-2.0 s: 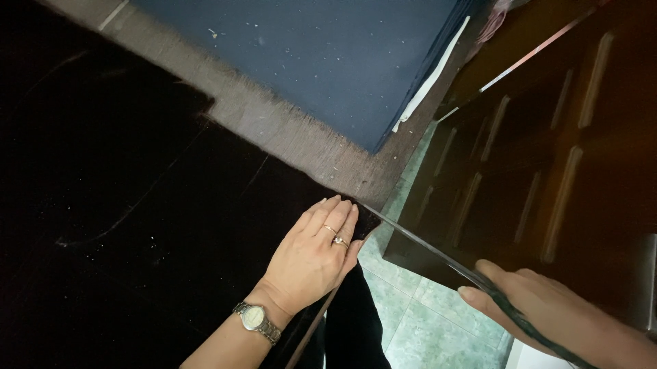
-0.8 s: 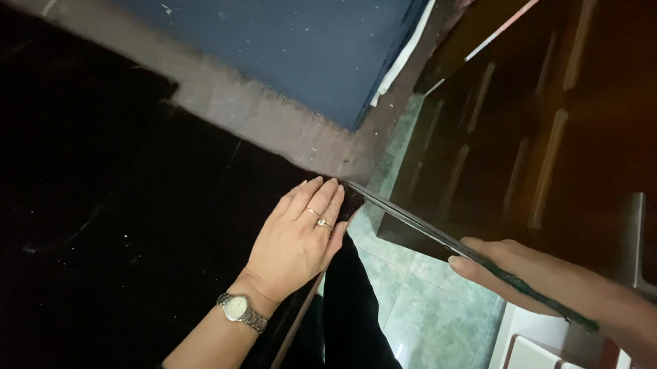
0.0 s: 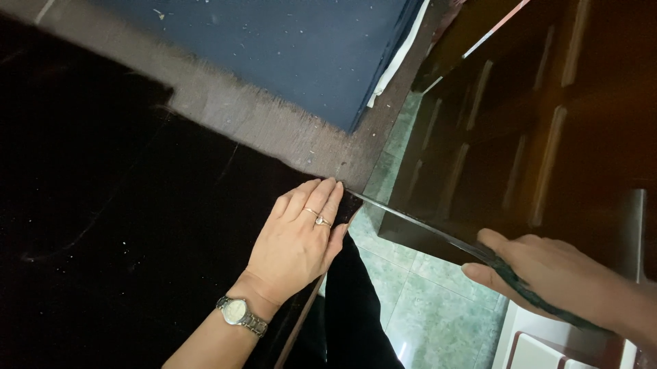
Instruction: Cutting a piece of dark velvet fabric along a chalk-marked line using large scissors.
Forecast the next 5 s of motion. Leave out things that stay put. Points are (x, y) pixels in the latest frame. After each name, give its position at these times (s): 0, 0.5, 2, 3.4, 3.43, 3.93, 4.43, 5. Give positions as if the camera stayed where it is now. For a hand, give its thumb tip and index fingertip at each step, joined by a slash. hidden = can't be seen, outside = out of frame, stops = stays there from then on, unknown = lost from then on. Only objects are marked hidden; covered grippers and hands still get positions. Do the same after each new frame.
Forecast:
large green-handled scissors: (477, 252) (470, 249) (392, 118) (408, 69) (406, 70) (395, 76) (394, 74) (380, 80)
left hand: (349, 226)/(342, 185) (347, 225)/(339, 191) (348, 225)/(337, 192) (338, 213)/(342, 200) (337, 213)/(341, 200) (339, 225)/(340, 214) (349, 204)/(344, 195) (359, 206)/(349, 197)
right hand: (466, 271)/(510, 274) (450, 261)/(493, 273) (377, 146)/(433, 157) (424, 82)/(421, 61) (422, 82)/(419, 60) (416, 89)/(414, 59) (423, 57)/(406, 58) (402, 73)/(395, 66)

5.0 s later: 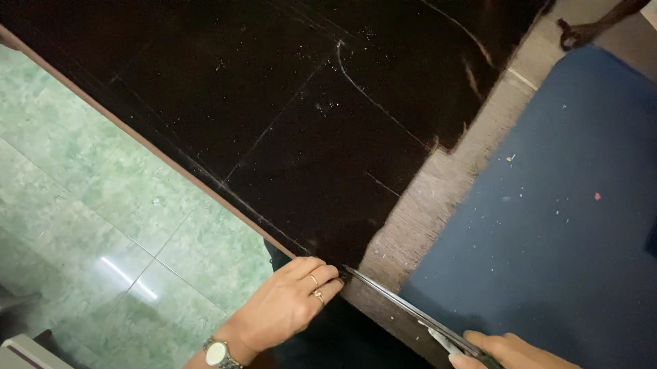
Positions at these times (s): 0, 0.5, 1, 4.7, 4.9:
large green-handled scissors: (441, 331) (441, 331) hidden hidden (427, 340)
left hand: (333, 289)/(342, 281) (334, 295)/(344, 288) (335, 303)/(347, 292) (324, 279)/(323, 294) (325, 280)/(324, 295)
right hand: (447, 354)/(453, 349) (461, 360)/(460, 357) unknown

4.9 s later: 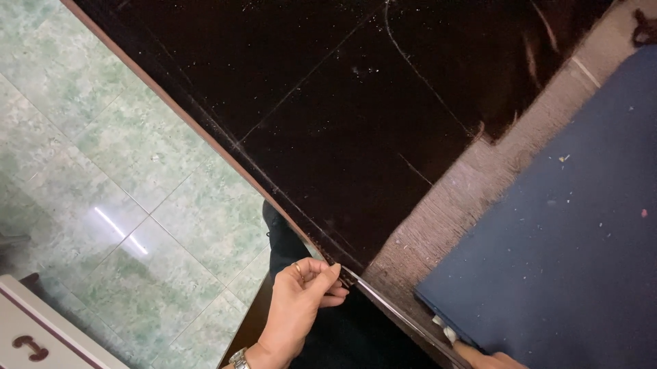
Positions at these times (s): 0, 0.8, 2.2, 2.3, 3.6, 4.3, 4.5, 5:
large green-handled scissors: (427, 335) (434, 339) (458, 356) (456, 357) (441, 351) (437, 346) stops
left hand: (338, 265)/(336, 280) (338, 265)/(334, 276) (339, 267)/(333, 278) (339, 267)/(334, 279) (338, 270)/(336, 281) (319, 238)/(313, 257) (313, 243)/(309, 253) (311, 246)/(310, 252)
right hand: outside/(449, 345) (441, 358)/(445, 345) outside outside (425, 359)/outside (423, 358)/outside (425, 358)/outside (424, 358)/outside

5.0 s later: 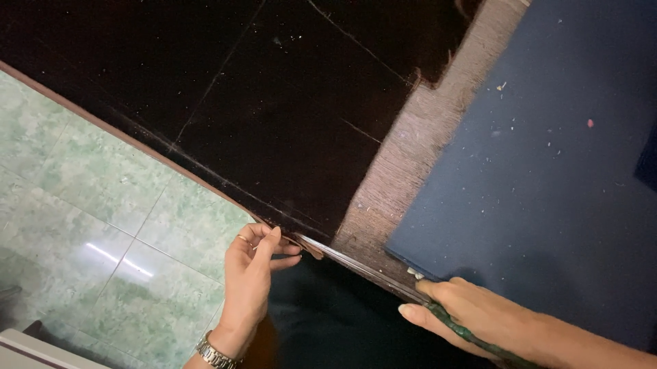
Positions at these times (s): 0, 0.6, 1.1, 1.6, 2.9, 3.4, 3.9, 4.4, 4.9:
large green-handled scissors: (411, 294) (393, 291) (390, 290) (384, 288) (370, 284) (370, 285) (371, 283) (357, 275) (352, 274)
left hand: (274, 229)/(275, 235) (276, 229)/(278, 239) (272, 217)/(266, 229) (256, 215)/(258, 226) (246, 203)/(254, 224) (237, 209)/(244, 219) (239, 215)/(245, 220) stops
right hand: (401, 308)/(431, 325) (380, 304)/(404, 318) (381, 303)/(406, 320) (373, 301)/(398, 319) (357, 296)/(385, 309) (358, 295)/(386, 308) (360, 297)/(392, 308) (343, 288)/(374, 304) (338, 283)/(376, 299)

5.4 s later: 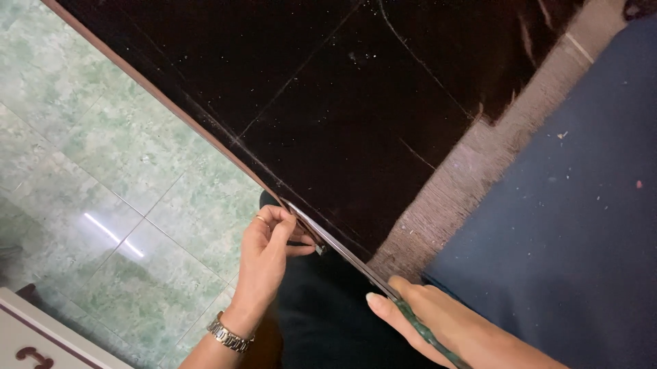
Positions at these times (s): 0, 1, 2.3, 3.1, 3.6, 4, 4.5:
large green-handled scissors: (385, 287) (375, 276) (355, 257) (341, 249) (340, 249) (338, 245) (328, 237)
left hand: (290, 217)/(294, 225) (266, 192)/(269, 201) (246, 173)/(253, 187) (250, 185)/(254, 192) (251, 186)/(256, 194) (229, 134)/(219, 162) (217, 151)/(221, 160)
right hand: (370, 295)/(395, 319) (365, 290)/(394, 307) (339, 267)/(371, 288) (341, 291)/(342, 262) (322, 259)/(353, 284) (321, 264)/(356, 286) (310, 246)/(339, 267)

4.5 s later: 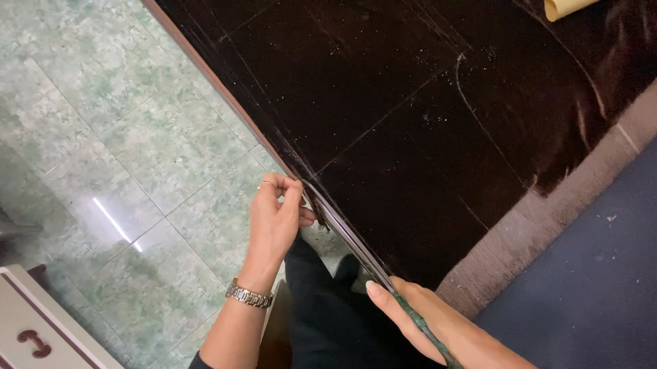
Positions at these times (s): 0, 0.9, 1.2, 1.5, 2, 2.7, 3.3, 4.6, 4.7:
large green-handled scissors: (384, 280) (377, 256) (373, 254) (365, 271) (362, 268) (360, 254) (361, 250) (349, 236) (345, 226)
left hand: (296, 184)/(297, 193) (282, 146)/(271, 169) (277, 153)/(270, 169) (278, 148)/(268, 162) (278, 153)/(271, 165) (277, 153)/(271, 165) (277, 155)/(271, 166) (261, 132)/(254, 149) (261, 130)/(252, 148)
right hand: (366, 286)/(391, 310) (380, 301)/(367, 273) (368, 269)/(373, 301) (368, 293)/(380, 293) (357, 284)/(362, 291) (353, 264)/(354, 273) (356, 259)/(359, 277) (352, 268)/(354, 244) (339, 239)/(340, 263)

